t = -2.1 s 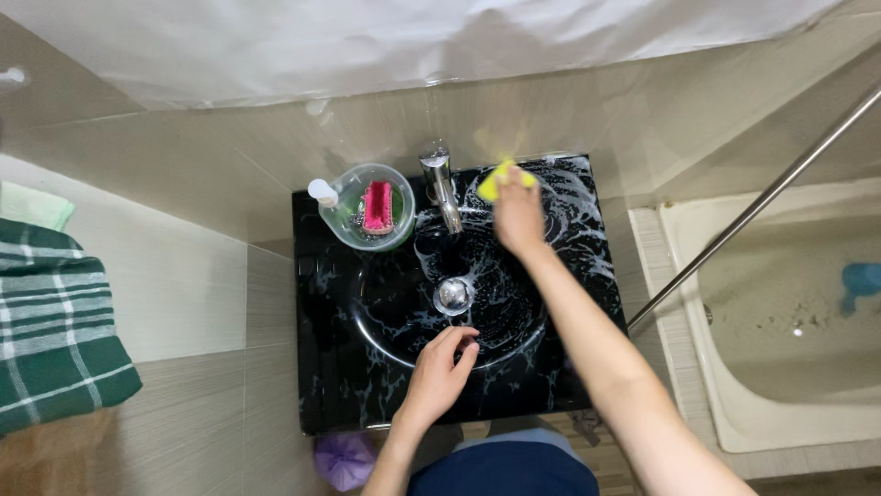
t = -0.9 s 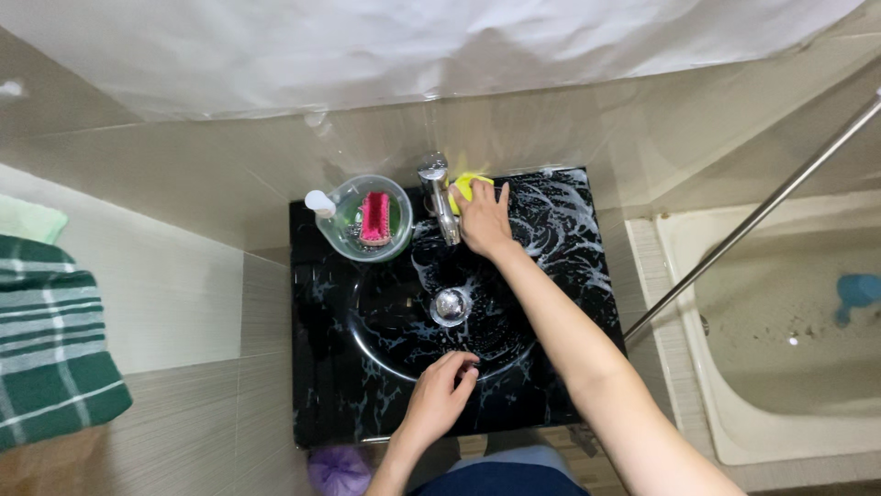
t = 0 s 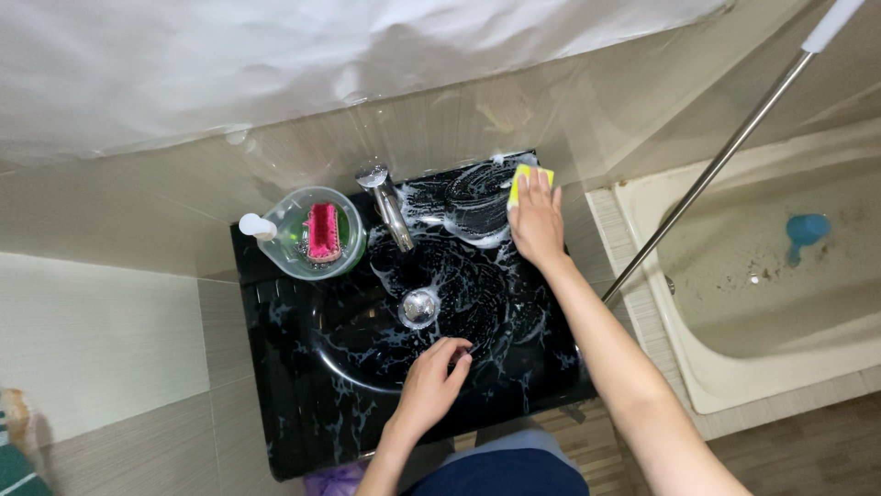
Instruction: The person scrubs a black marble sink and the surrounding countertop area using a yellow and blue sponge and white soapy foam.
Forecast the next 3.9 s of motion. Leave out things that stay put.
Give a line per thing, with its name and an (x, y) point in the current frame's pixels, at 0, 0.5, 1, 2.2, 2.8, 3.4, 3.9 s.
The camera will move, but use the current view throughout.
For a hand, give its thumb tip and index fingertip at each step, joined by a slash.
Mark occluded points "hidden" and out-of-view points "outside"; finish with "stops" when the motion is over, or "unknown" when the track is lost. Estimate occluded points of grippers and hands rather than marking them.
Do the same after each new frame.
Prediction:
yellow sponge: (531, 186) (531, 225) (515, 242) (556, 277) (544, 285) (539, 285) (548, 290)
right hand: (512, 205)/(521, 173) (528, 249)/(521, 214) (512, 270)/(507, 239) (515, 309)/(543, 263) (505, 320)/(531, 274) (502, 323)/(525, 277) (508, 326)/(536, 279)

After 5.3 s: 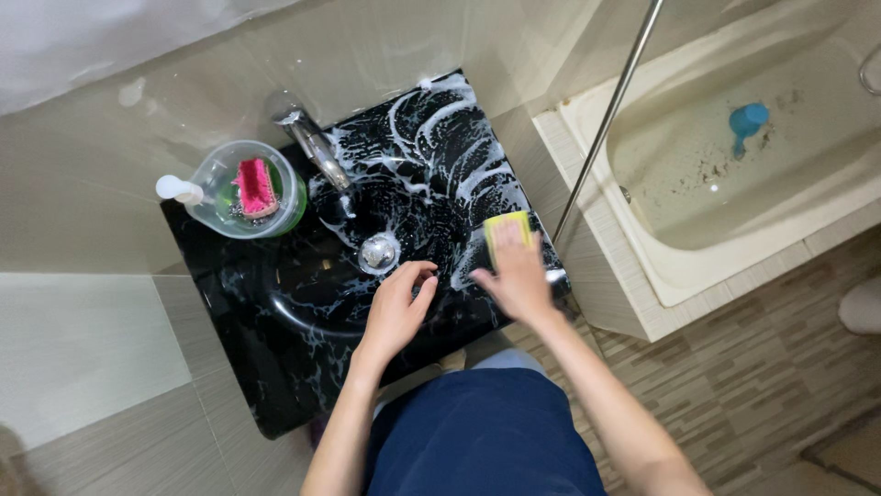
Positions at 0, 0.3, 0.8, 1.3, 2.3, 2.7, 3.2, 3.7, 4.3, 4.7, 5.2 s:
yellow sponge: (508, 233) (458, 244) (459, 201) (443, 189) (412, 164) (415, 177) (392, 197) (409, 217) (430, 212) (447, 266) (427, 290)
left hand: (433, 280)/(432, 268) (429, 278)/(427, 266) (423, 282)/(421, 269) (415, 284)/(412, 270) (394, 301)/(390, 288) (379, 308)/(374, 296) (371, 318)/(370, 306) (368, 318)/(367, 307) (355, 314)/(352, 301) (348, 312)/(345, 297) (339, 319)/(337, 304)
right hand: (474, 273)/(500, 222) (436, 294)/(449, 241) (438, 253)/(446, 204) (425, 248)/(429, 197) (404, 227)/(395, 174) (423, 234)/(406, 191) (406, 234)/(381, 203) (428, 242)/(404, 228) (422, 269)/(424, 232) (450, 293)/(450, 280) (428, 301)/(423, 298)

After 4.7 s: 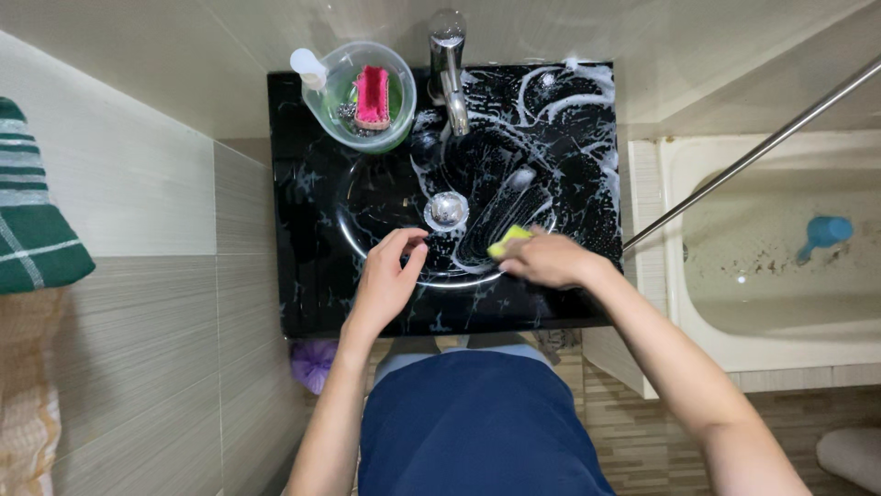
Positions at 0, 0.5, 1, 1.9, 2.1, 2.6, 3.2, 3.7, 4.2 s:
yellow sponge: (511, 242) (481, 257) (492, 269) (470, 274) (490, 303) (531, 297) (581, 284) (575, 290) (573, 289)
left hand: (424, 247)/(424, 232) (413, 250)/(415, 235) (423, 255)/(424, 241) (447, 265)/(448, 249) (453, 266)/(454, 253) (475, 273)/(476, 259) (494, 274)/(496, 259) (519, 273)/(521, 259) (561, 285)/(567, 276)
right hand: (507, 269)/(505, 257) (480, 268)/(472, 263) (504, 285)/(473, 267) (465, 305)/(457, 270) (490, 335)/(475, 300) (515, 318)/(517, 284) (556, 302)/(572, 267) (557, 309)/(568, 275) (561, 313)/(569, 281)

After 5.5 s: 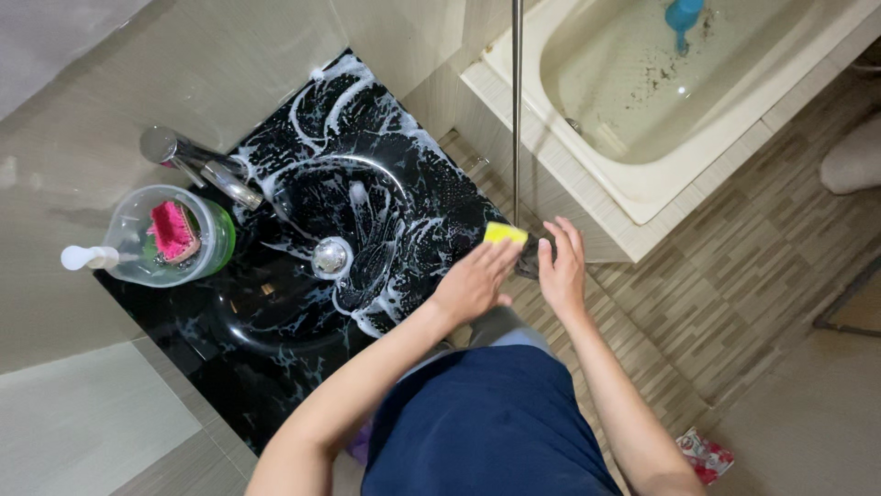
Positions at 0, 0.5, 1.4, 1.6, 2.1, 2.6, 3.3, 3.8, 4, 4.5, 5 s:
yellow sponge: (505, 237) (503, 259) (412, 220) (433, 186) (382, 177) (373, 159) (366, 146) (317, 123) (381, 113) (315, 107) (268, 120)
left hand: (512, 304)/(513, 253) (497, 328)/(476, 290) (460, 258)/(424, 214) (479, 228)/(446, 182) (433, 201)/(395, 169) (419, 183)/(392, 154) (409, 165)/(383, 139) (371, 129)/(318, 106) (428, 138)/(383, 102) (364, 116)/(312, 94) (325, 120)/(263, 108)
right hand: (545, 242)/(548, 225) (542, 243)/(547, 228) (506, 227)/(506, 210) (487, 214)/(486, 197) (466, 213)/(462, 195) (453, 190)/(448, 171) (430, 193)/(423, 173) (453, 183)/(449, 160) (451, 186)/(449, 164) (414, 196)/(411, 175) (391, 191)/(384, 168)

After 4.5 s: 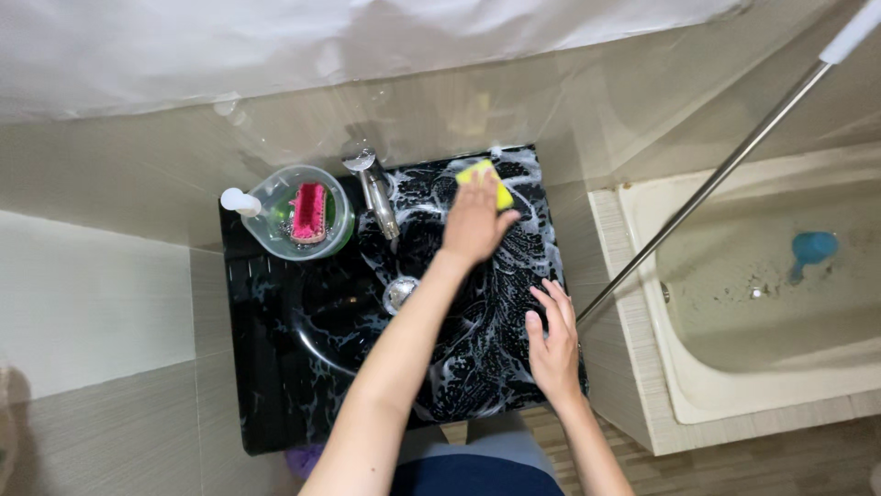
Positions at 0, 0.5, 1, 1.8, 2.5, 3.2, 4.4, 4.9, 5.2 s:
yellow sponge: (483, 183) (442, 173) (424, 172) (525, 173) (547, 193) (524, 218) (498, 199) (490, 206) (504, 184)
left hand: (517, 213)/(486, 171) (486, 199)/(443, 161) (478, 180)/(427, 160) (556, 208)/(527, 163) (573, 228)/(554, 185) (549, 258)/(534, 206) (495, 233)/(502, 203) (446, 241)/(460, 203) (449, 232)/(463, 194)
right hand: (531, 311)/(536, 290) (514, 296)/(519, 273) (530, 308)/(535, 284) (552, 306)/(557, 284) (551, 307)/(556, 285) (559, 311)/(565, 290) (515, 228)/(510, 202) (477, 233)/(469, 199) (500, 220)/(481, 187)

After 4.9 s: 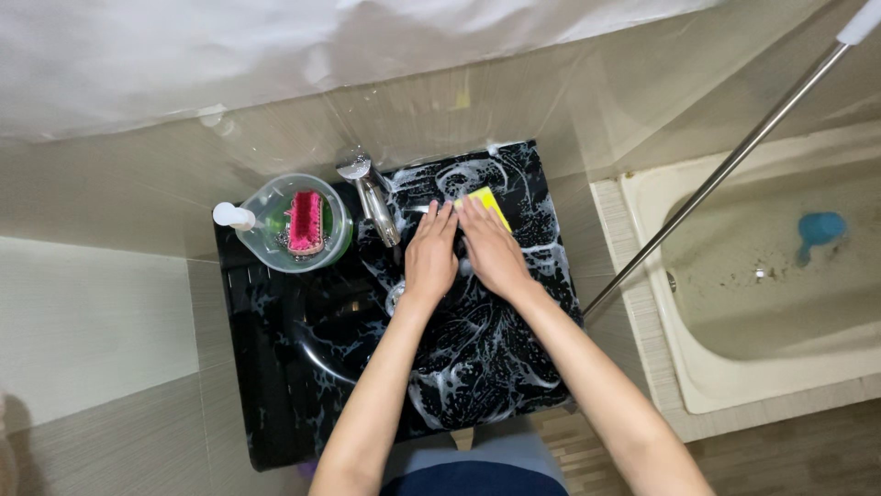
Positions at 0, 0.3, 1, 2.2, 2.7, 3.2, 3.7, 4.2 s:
yellow sponge: (483, 211) (496, 187) (454, 194) (449, 203) (444, 208) (414, 207) (417, 206) (386, 159)
left hand: (441, 249)/(453, 210) (444, 239)/(456, 201) (444, 233)/(447, 197) (431, 248)/(429, 209) (408, 286)/(403, 250) (392, 273)/(387, 239) (387, 274)/(386, 247) (383, 286)/(380, 261)
right hand: (472, 238)/(462, 205) (494, 224)/(473, 192) (464, 229)/(454, 200) (446, 232)/(446, 200) (444, 231)/(435, 201) (417, 235)/(405, 209) (419, 238)/(408, 205) (382, 166)/(368, 159)

